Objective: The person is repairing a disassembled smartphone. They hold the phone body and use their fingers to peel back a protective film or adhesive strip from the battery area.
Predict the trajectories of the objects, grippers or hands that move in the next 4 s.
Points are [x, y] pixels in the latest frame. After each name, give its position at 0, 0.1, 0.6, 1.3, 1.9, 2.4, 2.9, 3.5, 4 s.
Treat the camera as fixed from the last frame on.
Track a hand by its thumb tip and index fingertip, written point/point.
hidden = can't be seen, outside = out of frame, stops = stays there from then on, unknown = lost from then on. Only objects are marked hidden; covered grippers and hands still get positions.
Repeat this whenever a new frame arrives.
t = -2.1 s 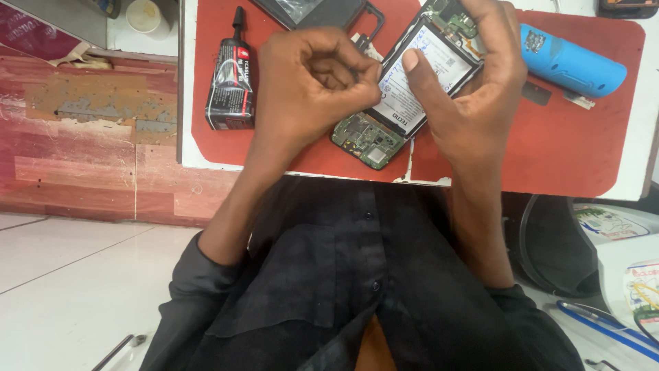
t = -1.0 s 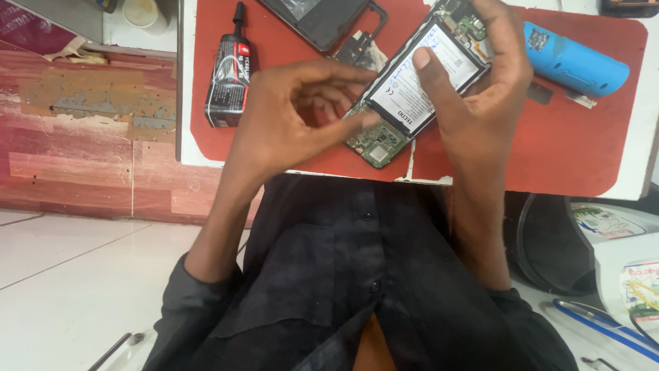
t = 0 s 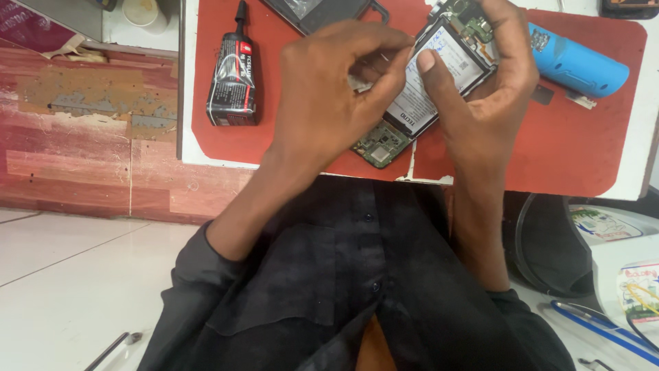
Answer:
left hand: [407, 51]/[405, 33] [405, 55]/[404, 40] [402, 61]/[399, 38] [388, 93]/[392, 44] [353, 113]/[350, 106] [364, 135]/[365, 126] [369, 105]/[359, 84] [432, 26]/[431, 5] [428, 24]/[424, 9]
right hand: [423, 53]/[466, 4] [422, 55]/[467, 8] [419, 56]/[465, 5] [419, 46]/[461, 9] [422, 46]/[462, 5] [420, 45]/[459, 9] stops

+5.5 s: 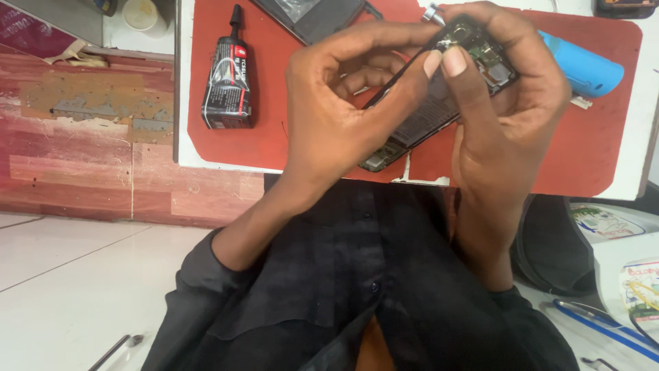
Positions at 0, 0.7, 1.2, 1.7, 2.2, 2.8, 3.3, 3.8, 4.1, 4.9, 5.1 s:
opened smartphone body with exposed battery: [432, 93] [432, 94] [433, 96] [434, 96] [414, 100] [412, 102] [411, 101] [410, 99] [409, 100] [407, 97] [406, 96]
left hand: [431, 66]/[432, 43] [422, 72]/[425, 49] [421, 69]/[427, 48] [422, 68]/[425, 39] [409, 44]/[417, 27] [405, 46]/[411, 34] [406, 44]/[415, 26] [403, 50]/[409, 24] [407, 49]/[409, 21] [402, 49]/[405, 25] [405, 53]/[404, 20]
right hand: [449, 53]/[456, 31] [435, 59]/[445, 39] [434, 62]/[446, 33] [439, 58]/[449, 23] [433, 52]/[447, 4] [429, 55]/[442, 12] [426, 51]/[437, 17] [423, 49]/[437, 6] [425, 46]/[436, 13] [423, 48]/[436, 4] [418, 41]/[431, 5]

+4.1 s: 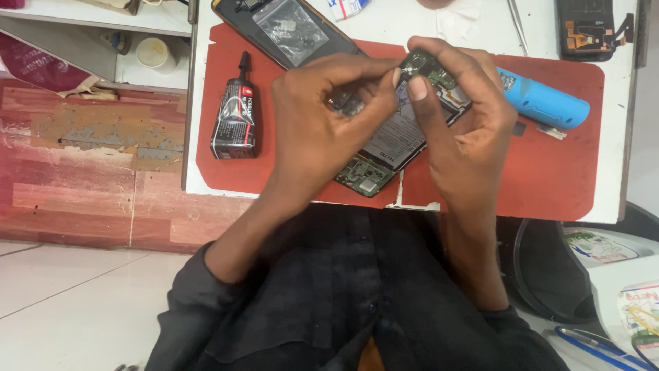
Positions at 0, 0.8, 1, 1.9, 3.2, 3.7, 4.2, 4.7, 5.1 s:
left hand: [394, 81]/[395, 58] [389, 81]/[392, 61] [392, 84]/[390, 57] [380, 100]/[387, 55] [385, 79]/[387, 60] [386, 91]/[383, 78] [383, 98]/[378, 89] [372, 91]/[379, 75] [376, 89]/[380, 78]

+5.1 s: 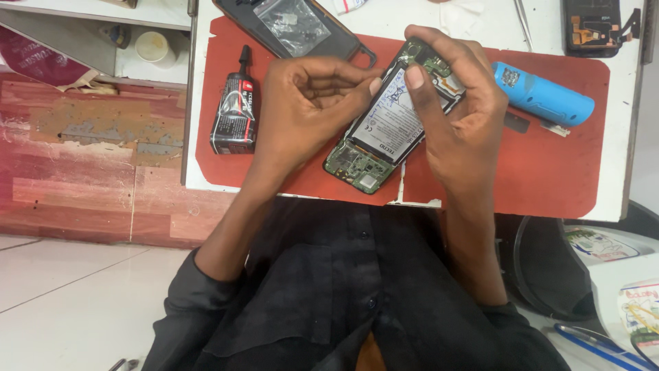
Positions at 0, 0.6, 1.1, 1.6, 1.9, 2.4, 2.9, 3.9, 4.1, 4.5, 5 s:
opened smartphone body with exposed battery: [394, 117] [412, 130] [452, 144] [458, 146] [402, 106] [394, 97] [398, 94] [405, 86] [413, 85] [415, 86] [411, 89]
left hand: [376, 85]/[380, 74] [403, 110]/[395, 93] [443, 114]/[440, 104] [440, 122]/[438, 105] [361, 78]/[363, 66] [329, 70]/[332, 61] [337, 74]/[336, 63] [365, 138]/[343, 29] [346, 155]/[337, 134] [325, 170]/[317, 156] [330, 90]/[324, 47]
right hand: [409, 69]/[415, 43] [430, 86]/[460, 32] [475, 114]/[539, 51] [484, 131]/[523, 85] [404, 139]/[426, 81] [392, 133]/[419, 51] [392, 133]/[419, 49] [397, 122]/[425, 44] [408, 120]/[438, 39] [412, 124]/[436, 46] [406, 129]/[438, 46]

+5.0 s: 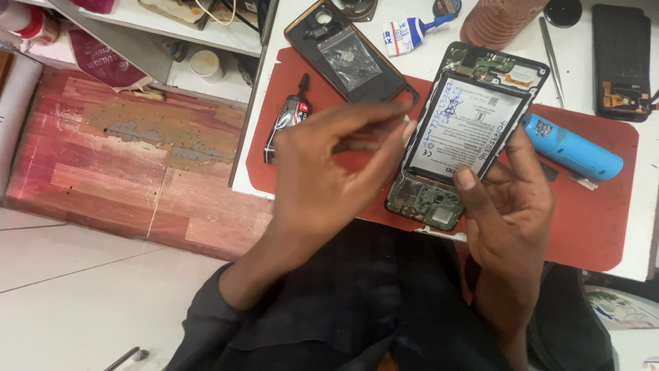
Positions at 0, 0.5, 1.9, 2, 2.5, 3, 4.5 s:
left hand: [407, 130]/[406, 96] [416, 123]/[415, 106] [412, 135]/[408, 112] [413, 136]/[408, 111] [407, 129]/[405, 115] [406, 133]/[405, 119] [412, 126]/[414, 115]

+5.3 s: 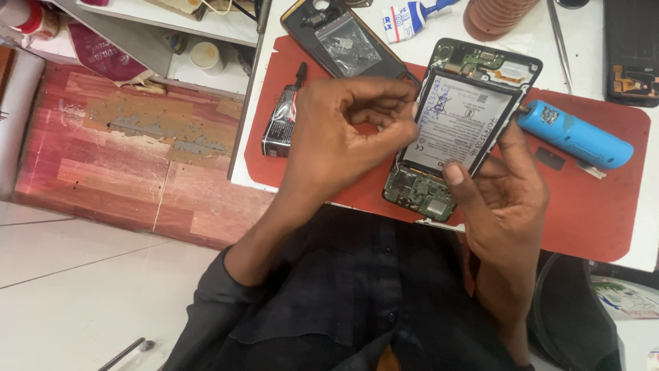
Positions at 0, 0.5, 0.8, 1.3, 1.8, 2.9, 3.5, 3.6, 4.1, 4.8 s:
left hand: [410, 120]/[411, 84] [413, 127]/[413, 87] [413, 114]/[422, 86] [405, 134]/[415, 91] [411, 134]/[416, 87] [404, 190]/[405, 135] [405, 149]/[407, 114] [405, 148]/[407, 113] [405, 148]/[407, 123] [405, 146]/[407, 127]
right hand: [449, 165]/[484, 101] [450, 163]/[479, 98] [454, 161]/[483, 95] [455, 162]/[483, 96] [455, 161]/[483, 95] [464, 152]/[491, 92] [460, 157]/[486, 102] stops

